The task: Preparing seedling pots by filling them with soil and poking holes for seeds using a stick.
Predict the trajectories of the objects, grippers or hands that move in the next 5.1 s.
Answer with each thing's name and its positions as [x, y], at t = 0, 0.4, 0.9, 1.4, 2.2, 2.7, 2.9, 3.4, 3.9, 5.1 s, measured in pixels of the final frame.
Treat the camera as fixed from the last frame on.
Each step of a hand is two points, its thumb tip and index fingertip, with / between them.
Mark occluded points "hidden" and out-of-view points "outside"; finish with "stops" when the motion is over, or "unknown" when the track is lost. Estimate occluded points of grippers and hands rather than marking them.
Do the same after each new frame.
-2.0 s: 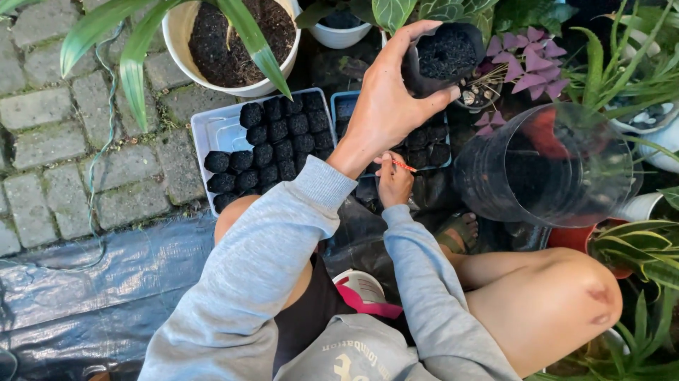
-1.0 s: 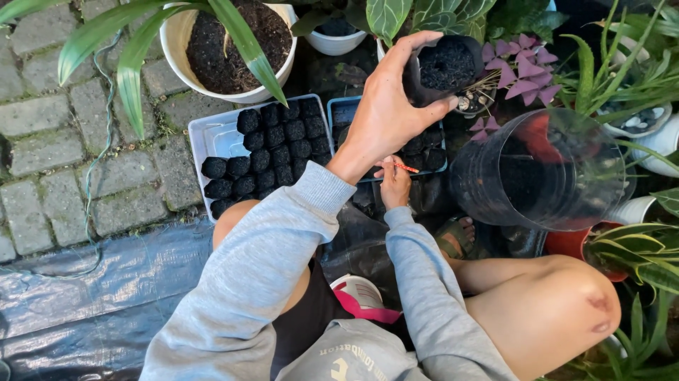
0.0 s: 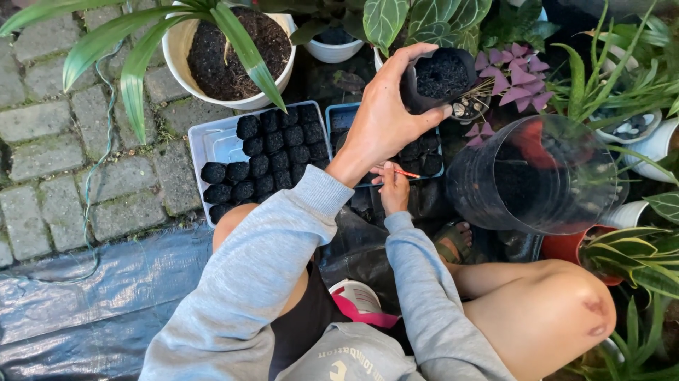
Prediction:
small black soil-filled seedling bag: [438, 79] [438, 80] [436, 79] [424, 68] [428, 95] [430, 101] stops
wooden chopstick with red patterned end: [395, 170] [398, 172] [399, 173] [431, 159] [594, 98] [580, 107] [578, 109] [563, 115] [565, 126] [569, 126]
left hand: [443, 114]/[432, 49] [442, 115]/[431, 50] [440, 114]/[429, 49] [431, 101]/[413, 36] [439, 126]/[426, 67] [447, 131]/[431, 68] stops
right hand: [390, 164]/[379, 164] [395, 165]/[382, 165] [398, 166]/[384, 167] [445, 152]/[427, 152] [643, 85]/[598, 90] [616, 90]/[566, 99] [609, 92]/[562, 100] [567, 100]/[535, 106] [559, 114]/[536, 115] [569, 113]/[544, 115]

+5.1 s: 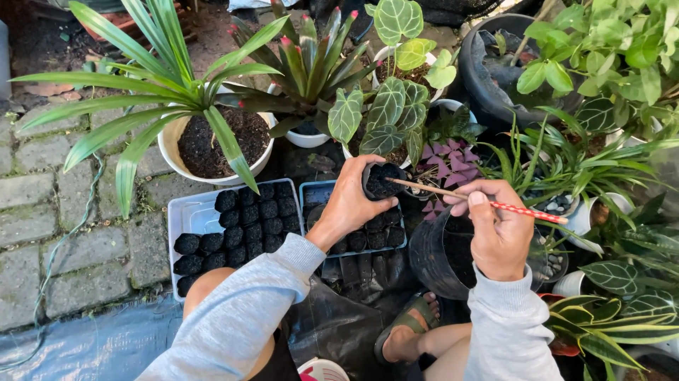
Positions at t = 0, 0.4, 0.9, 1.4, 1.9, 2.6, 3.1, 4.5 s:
small black soil-filled seedling bag: [383, 181] [383, 182] [384, 181] [385, 189] [380, 190] [375, 185] [386, 181] [403, 202]
wooden chopstick with red patterned end: [475, 200] [481, 193] [466, 195] [485, 173] [486, 168] [480, 168] [460, 165] [435, 170]
left hand: [396, 203]/[384, 158] [396, 206]/[384, 160] [398, 204]/[384, 159] [384, 174]/[390, 168] [379, 174]/[388, 170] [378, 168]/[371, 168] [412, 204]/[391, 160] [416, 228]/[411, 183]
right hand: [473, 191]/[460, 192] [484, 185]/[467, 188] [467, 186]/[453, 188] [493, 174]/[475, 165] [492, 168]/[475, 160] [481, 166]/[466, 158] [440, 174]/[436, 167] [405, 200]/[420, 174]

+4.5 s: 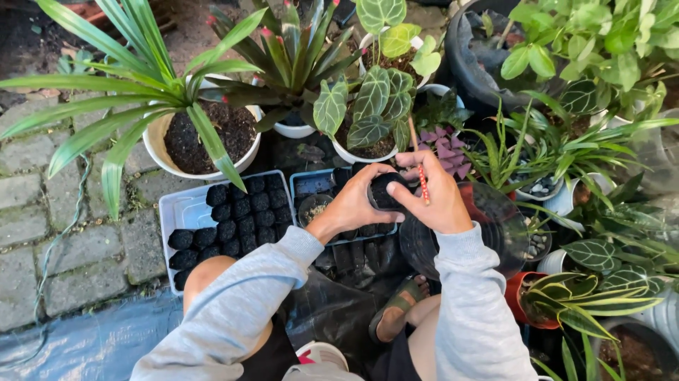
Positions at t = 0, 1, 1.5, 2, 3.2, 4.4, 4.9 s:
wooden chopstick with red patterned end: [418, 159] [408, 157] [410, 160] [415, 162] [404, 160] [414, 158] [416, 157]
right hand: [389, 190]/[403, 164] [380, 187]/[398, 163] [387, 177]/[394, 163] [393, 175]/[400, 162] [378, 191]/[392, 166] [386, 177]/[401, 163] [386, 180]/[404, 164]

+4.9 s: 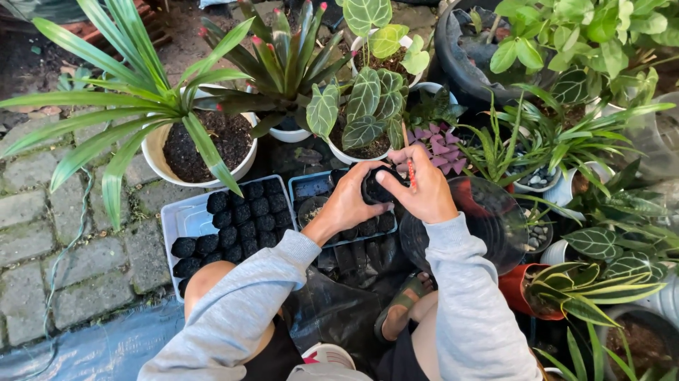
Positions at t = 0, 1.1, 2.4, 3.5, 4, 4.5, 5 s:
small black soil-filled seedling bag: [381, 185] [380, 183] [382, 191] [370, 169] [252, 193] [177, 225] [196, 228]
wooden chopstick with red patterned end: [408, 157] [415, 157] [404, 162] [418, 156] [423, 153] [419, 144] [408, 142]
left hand: [389, 211]/[387, 167] [388, 208]/[384, 163] [391, 216]/[389, 168] [382, 192]/[366, 145] [266, 216]/[260, 175] [190, 235]/[173, 216] [193, 215]/[191, 213]
right hand: [380, 180]/[398, 164] [387, 181]/[405, 162] [377, 186]/[393, 167] [385, 164]/[396, 161] [408, 161]/[416, 156] [422, 167]/[419, 166] [417, 174]/[412, 174]

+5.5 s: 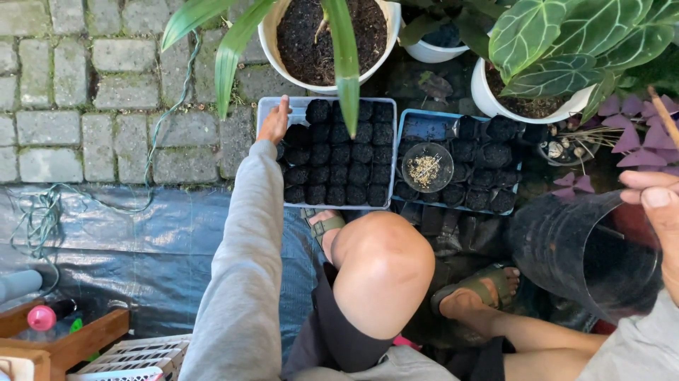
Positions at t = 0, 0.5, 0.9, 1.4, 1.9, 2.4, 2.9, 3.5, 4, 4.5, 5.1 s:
wooden chopstick with red patterned end: [671, 127] outside outside outside outside outside outside [652, 163] [658, 162] [638, 154] outside
small black soil-filled seedling bag: [468, 128] [468, 128] [468, 128] [461, 131] [585, 136] outside [572, 165] [567, 191] [572, 187] [566, 168] [543, 137]
left hand: [284, 97]/[294, 113] [329, 120]/[320, 127] [463, 150]/[470, 142] [464, 149]/[465, 147] [593, 137]/[609, 130] outside [586, 215]/[637, 137] [569, 236]/[622, 174] [582, 233]/[628, 167] [582, 217]/[613, 140] [553, 178]/[579, 115]
right hand: [659, 188]/[637, 177] outside outside outside outside [668, 207]/outside [623, 221]/[678, 155] [565, 197]/[616, 139] [591, 170]/[619, 134] [590, 158]/[610, 127] outside

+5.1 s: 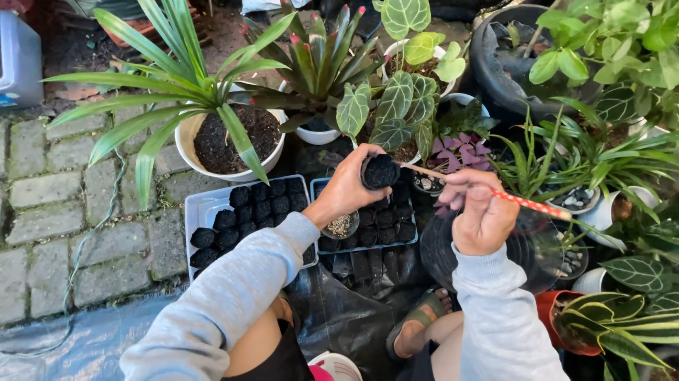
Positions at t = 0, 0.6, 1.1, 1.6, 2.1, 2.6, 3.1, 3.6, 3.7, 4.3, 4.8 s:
wooden chopstick with red patterned end: [483, 190] [448, 186] [443, 182] [427, 190] [447, 176] [439, 192] [484, 182] [456, 155] [435, 160] [375, 220] [374, 220]
small black soil-filled seedling bag: [380, 173] [381, 176] [384, 182] [385, 180] [390, 184] [384, 178] [376, 178] [375, 143] [377, 141] [371, 136] [372, 137]
left hand: [391, 194]/[385, 154] [391, 198]/[391, 157] [391, 204]/[395, 163] [393, 200]/[394, 159] [397, 205]/[400, 163] [393, 198]/[393, 156] [390, 192]/[387, 151] [386, 161]/[369, 120] [386, 159]/[370, 117] [384, 153]/[362, 117] [385, 155]/[363, 118]
right hand: [477, 183]/[445, 176] [438, 180]/[416, 186] [414, 182]/[415, 176] [407, 185]/[403, 184] [416, 178]/[412, 171] [405, 183]/[415, 179] [457, 164]/[460, 166] [442, 154]/[442, 152] [417, 159]/[416, 158] [365, 216]/[363, 218] [363, 217]/[360, 218]

